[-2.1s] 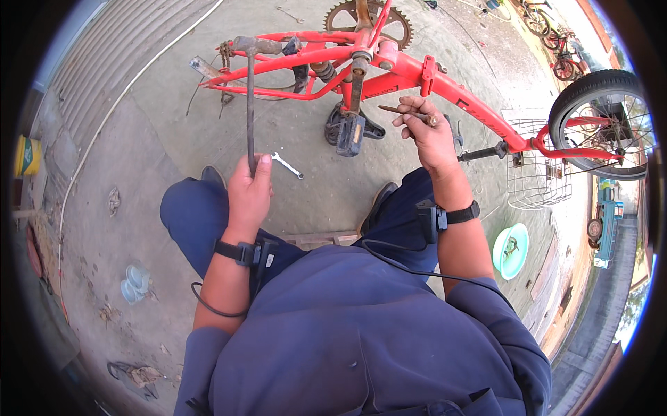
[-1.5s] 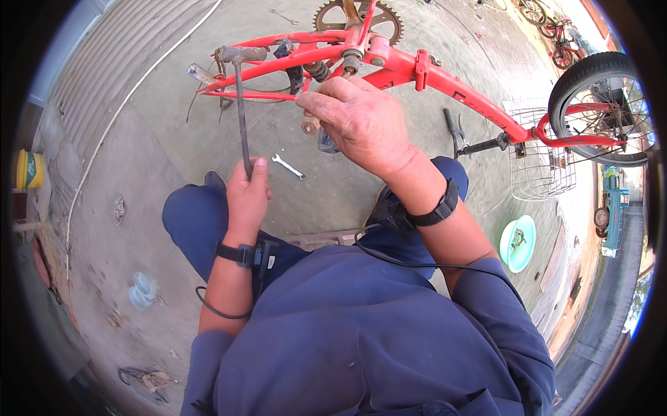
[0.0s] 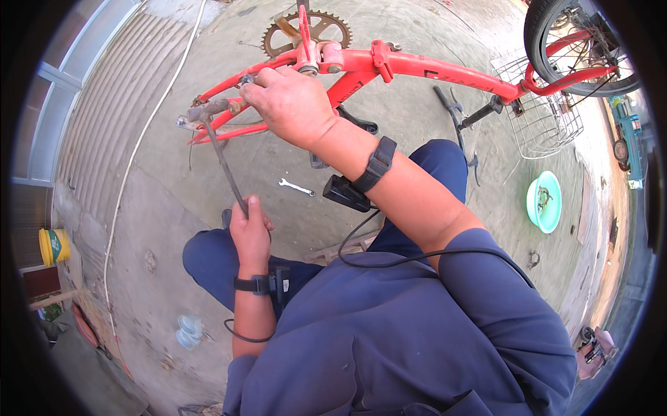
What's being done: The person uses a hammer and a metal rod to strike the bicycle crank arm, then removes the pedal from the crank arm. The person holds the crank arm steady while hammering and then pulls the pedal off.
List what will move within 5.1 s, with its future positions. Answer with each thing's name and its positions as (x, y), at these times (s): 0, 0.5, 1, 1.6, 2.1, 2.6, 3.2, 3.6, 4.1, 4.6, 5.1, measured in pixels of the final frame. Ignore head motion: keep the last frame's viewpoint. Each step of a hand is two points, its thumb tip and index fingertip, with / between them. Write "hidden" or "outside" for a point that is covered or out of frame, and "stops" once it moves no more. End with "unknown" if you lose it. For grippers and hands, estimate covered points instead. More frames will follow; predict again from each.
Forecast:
metal-handled hammer: (219, 152) (221, 151) (221, 145) (210, 160) (169, 176) (121, 203) (204, 152) (204, 147) (223, 132) (106, 158) (141, 151)
rusty pointed metal rod: (239, 104) (250, 82) (255, 76) (242, 85) (239, 87) (240, 84) (241, 81) (242, 80) (318, 56) (394, 45) (383, 109)
left hand: (252, 197)/(259, 200) (251, 197)/(260, 198) (247, 212)/(263, 209) (246, 222)/(257, 234) (227, 226)/(244, 236) (214, 229)/(231, 238) (227, 216)/(242, 232) (220, 213)/(234, 229) (229, 204)/(239, 221) (154, 188)/(183, 196) (181, 181)/(203, 192)
right hand: (259, 98)/(249, 92) (273, 86)/(262, 77) (273, 83)/(260, 73) (262, 92)/(251, 83) (259, 94)/(249, 85) (260, 93)/(250, 82) (263, 88)/(253, 78) (265, 85)/(255, 76) (269, 85)/(261, 77) (393, 38)/(381, 35) (384, 98)/(375, 102)

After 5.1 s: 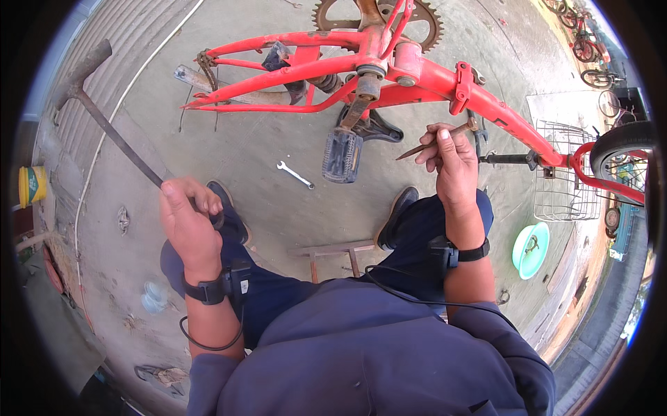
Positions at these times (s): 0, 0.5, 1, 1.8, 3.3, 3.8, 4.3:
metal-handled hammer: (113, 133) (119, 135) (125, 133) (128, 129) hidden (127, 131) (127, 130)
rusty pointed metal rod: (436, 141) (407, 140) (403, 141) (399, 140) stops
right hand: (443, 130)/(429, 128) (404, 134)/(394, 136) (396, 137)/(388, 140) (392, 138)/(383, 140) stops

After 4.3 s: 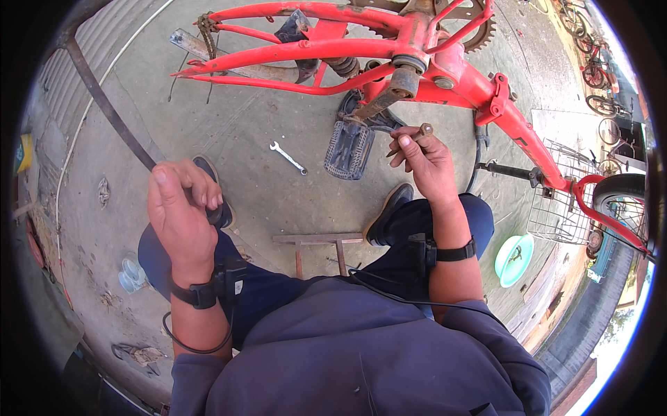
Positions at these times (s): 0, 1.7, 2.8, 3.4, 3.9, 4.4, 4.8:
metal-handled hammer: (103, 103) (111, 98) (255, 124) (293, 163) (209, 144) hidden hidden
rusty pointed metal rod: (411, 140) (493, 121) (439, 86) (424, 64) (421, 52) (422, 47) (427, 44)
left hand: (154, 167)/(185, 187) (158, 166)/(188, 188) (252, 240)/(259, 247) (260, 277)/(247, 267) (229, 311)/(221, 292) (193, 370)/(193, 328) (193, 375)/(191, 327)
right hand: (402, 138)/(392, 136) (483, 118)/(479, 98) (415, 77)/(422, 80) (405, 69)/(415, 77) (401, 63)/(413, 63) (410, 57)/(421, 56) (411, 55)/(422, 54)

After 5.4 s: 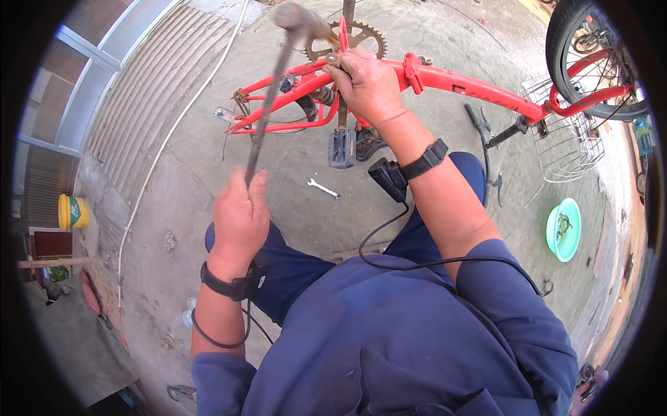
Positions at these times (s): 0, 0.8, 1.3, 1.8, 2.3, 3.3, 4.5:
metal-handled hammer: (271, 96) (203, 82) (289, 98) (226, 119) (224, 126) (313, 117) (268, 39)
rusty pointed metal rod: (332, 60) (341, 57) (347, 58) (397, 46) (385, 76) (375, 80) (359, 66)
left hand: (252, 170)/(248, 180) (252, 167)/(247, 180) (261, 162)/(250, 175) (238, 180)/(247, 196) (241, 184)/(252, 199) (282, 182)/(268, 189) (252, 150)/(231, 160)
right hand: (331, 68)/(340, 68) (332, 69)/(341, 69) (334, 64)/(345, 65) (386, 38)/(386, 42) (372, 75)/(374, 72) (353, 81)/(358, 76) (346, 71)/(353, 70)

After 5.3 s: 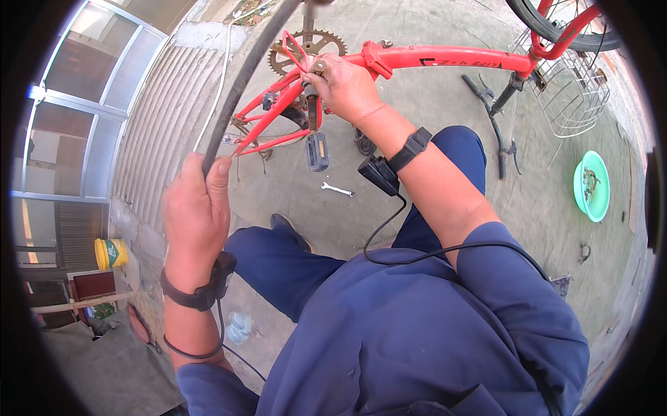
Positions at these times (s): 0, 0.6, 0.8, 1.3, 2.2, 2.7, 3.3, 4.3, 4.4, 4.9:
metal-handled hammer: (243, 78) (258, 78) (242, 98) (205, 152) (201, 171) (206, 164) (209, 165) stops
rusty pointed metal rod: (319, 67) (320, 66) (326, 66) (349, 71) (233, 191) (245, 194) stops
left hand: (223, 164)/(209, 177) (235, 161)/(216, 176) (225, 166)/(213, 183) (232, 184)/(244, 198) (217, 177)/(229, 182) (227, 179)/(240, 185) (231, 180)/(243, 187) stops
right hand: (308, 78)/(314, 74) (309, 77)/(315, 72) (310, 78)/(315, 71) (343, 62)/(339, 67) (317, 169)/(322, 141) (311, 127)/(319, 124) (314, 128)/(322, 127) (315, 129)/(324, 130) (314, 129)/(324, 130) (318, 130)/(330, 131)

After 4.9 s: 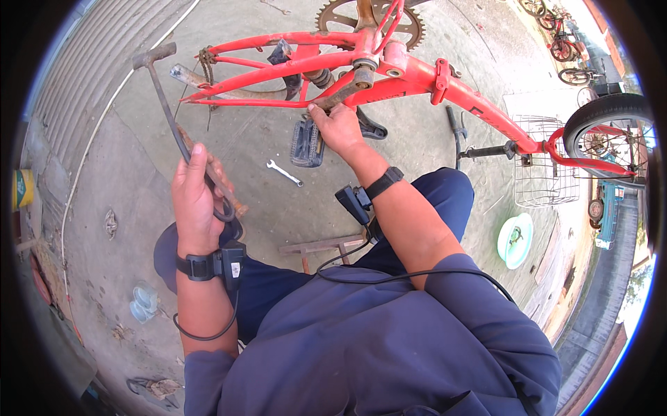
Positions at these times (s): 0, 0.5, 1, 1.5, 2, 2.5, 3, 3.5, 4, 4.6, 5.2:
metal-handled hammer: (167, 110) (163, 112) (165, 112) (168, 106) (166, 108) (160, 117) (112, 158) (113, 145) (114, 151) (112, 155) (107, 166)
rusty pointed metal rod: (213, 174) (210, 173) (210, 170) (214, 167) (212, 175) (208, 180) (158, 188) (164, 180) (164, 188) (161, 185) (159, 198)
bicycle crank arm with pedal: (307, 139) (332, 143) (377, 152) (422, 156) (423, 159) (320, 145) (238, 102) (471, 132) (344, 144) (472, 134) (332, 141)
left hand: (197, 146)/(207, 161) (193, 147)/(204, 161) (196, 144)/(206, 159) (199, 141)/(209, 156) (199, 146)/(209, 163) (190, 153)/(204, 168) (134, 166)/(149, 175) (144, 154)/(158, 166) (142, 164)/(158, 174) (138, 162)/(154, 172) (135, 176)/(150, 185)
right hand: (310, 108)/(319, 113) (331, 113)/(339, 114) (370, 121)/(378, 117) (410, 122)/(420, 121) (407, 126)/(421, 127) (319, 112)/(322, 122) (233, 64)/(222, 71) (483, 101)/(447, 93) (335, 132)/(341, 129) (481, 104)/(447, 93) (323, 125)/(332, 123)

